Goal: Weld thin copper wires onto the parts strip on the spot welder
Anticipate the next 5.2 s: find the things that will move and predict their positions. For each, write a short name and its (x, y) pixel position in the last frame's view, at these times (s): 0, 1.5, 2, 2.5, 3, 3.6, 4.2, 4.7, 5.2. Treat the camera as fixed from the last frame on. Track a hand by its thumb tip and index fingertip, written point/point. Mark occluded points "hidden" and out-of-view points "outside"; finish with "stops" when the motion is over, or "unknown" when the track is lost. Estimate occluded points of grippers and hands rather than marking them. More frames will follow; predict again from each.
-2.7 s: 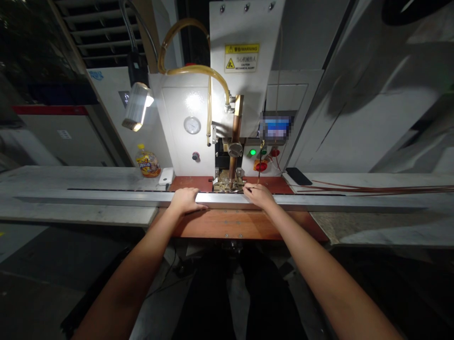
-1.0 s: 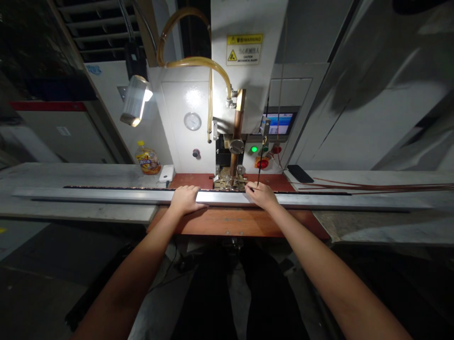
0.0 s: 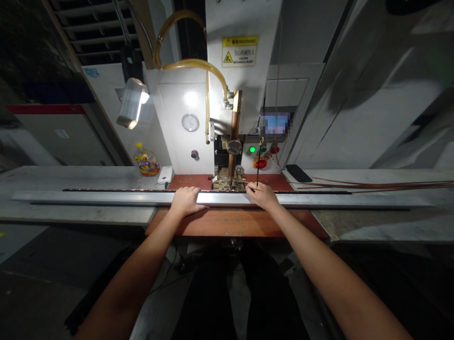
left hand: (208, 208)/(200, 193) (213, 208)/(204, 193) (214, 208)/(206, 194) (216, 208)/(207, 194) stops
right hand: (248, 188)/(247, 191) (253, 187)/(253, 193) (255, 187)/(256, 192) (257, 187)/(257, 192) (256, 187)/(256, 192) (255, 186)/(255, 190) (255, 186)/(254, 189) stops

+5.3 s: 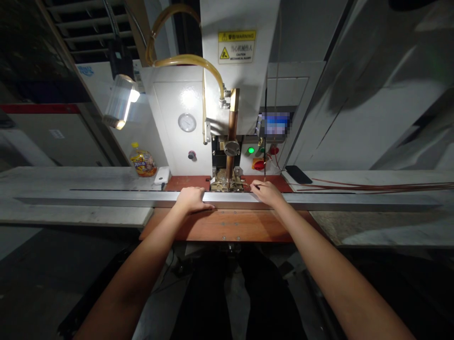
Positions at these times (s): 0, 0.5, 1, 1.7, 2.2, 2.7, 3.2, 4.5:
left hand: (215, 208)/(203, 197) (215, 208)/(203, 197) (215, 208)/(203, 197) (215, 208)/(203, 197) (213, 212)/(204, 192) (204, 210)/(198, 188) (204, 208)/(194, 195) (204, 209)/(193, 197)
right hand: (251, 186)/(250, 190) (250, 183)/(249, 188) (241, 185)/(240, 189) stops

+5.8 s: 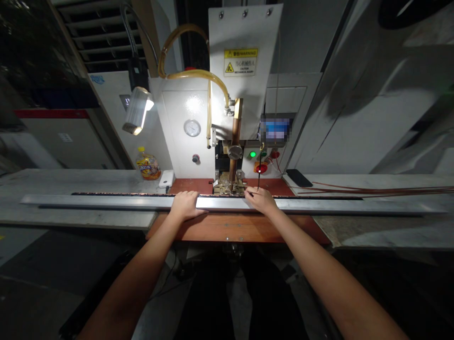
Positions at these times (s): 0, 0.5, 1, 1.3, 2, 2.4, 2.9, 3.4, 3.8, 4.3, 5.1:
left hand: (207, 212)/(198, 199) (208, 212)/(199, 199) (210, 212)/(201, 199) (211, 212)/(201, 199) (213, 213)/(204, 199) (215, 213)/(205, 199) stops
right hand: (247, 192)/(246, 196) (248, 192)/(248, 196) (249, 192)/(249, 196) (250, 192)/(249, 196) (253, 192)/(253, 197) (255, 192)/(255, 197) (256, 192)/(256, 197) (256, 191)/(255, 196) (255, 191)/(254, 195) stops

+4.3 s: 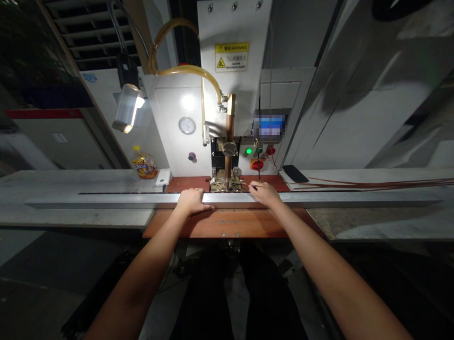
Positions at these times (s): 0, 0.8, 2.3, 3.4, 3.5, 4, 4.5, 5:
left hand: (214, 208)/(202, 197) (214, 208)/(202, 198) (215, 207)/(202, 196) (203, 207)/(199, 186) (202, 207)/(197, 187) (204, 206)/(195, 195) stops
right hand: (250, 187)/(249, 190) (250, 186)/(249, 189) (240, 185)/(239, 188) stops

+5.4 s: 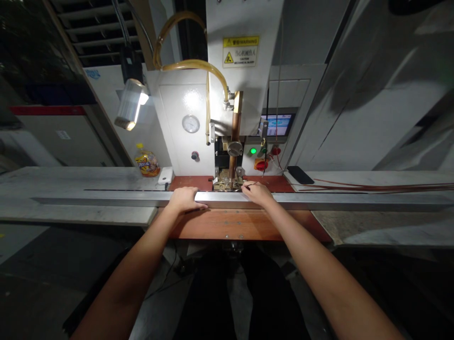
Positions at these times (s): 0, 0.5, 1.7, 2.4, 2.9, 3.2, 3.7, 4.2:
right hand: (243, 187)/(242, 190) (244, 188)/(243, 191) (246, 190)/(245, 195) (247, 190)/(246, 195) (249, 190)/(248, 195) (250, 191)/(249, 195) (251, 190)/(251, 196) (253, 190)/(253, 196)

